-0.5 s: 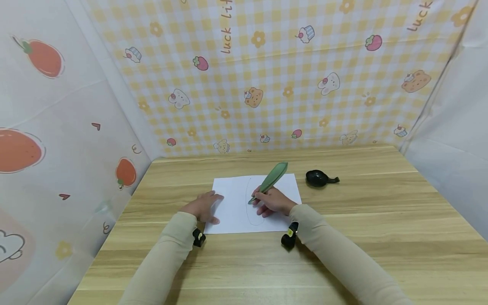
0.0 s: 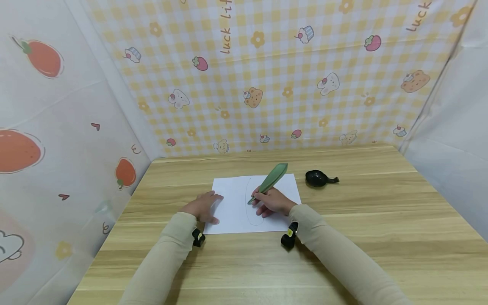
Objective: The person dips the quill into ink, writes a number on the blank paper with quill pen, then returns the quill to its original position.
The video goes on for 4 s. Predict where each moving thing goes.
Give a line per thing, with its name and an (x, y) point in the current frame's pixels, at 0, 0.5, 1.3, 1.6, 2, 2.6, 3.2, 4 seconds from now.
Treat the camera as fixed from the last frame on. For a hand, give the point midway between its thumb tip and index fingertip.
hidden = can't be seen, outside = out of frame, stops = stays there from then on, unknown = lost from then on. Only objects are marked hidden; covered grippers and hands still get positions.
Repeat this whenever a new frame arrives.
green feather quill pen: (269, 182) (269, 183) (269, 183) (272, 182) (278, 179) (295, 175) (313, 171) (336, 166)
right hand: (251, 198) (250, 199) (250, 198) (252, 196) (258, 194) (275, 189) (292, 184) (313, 175)

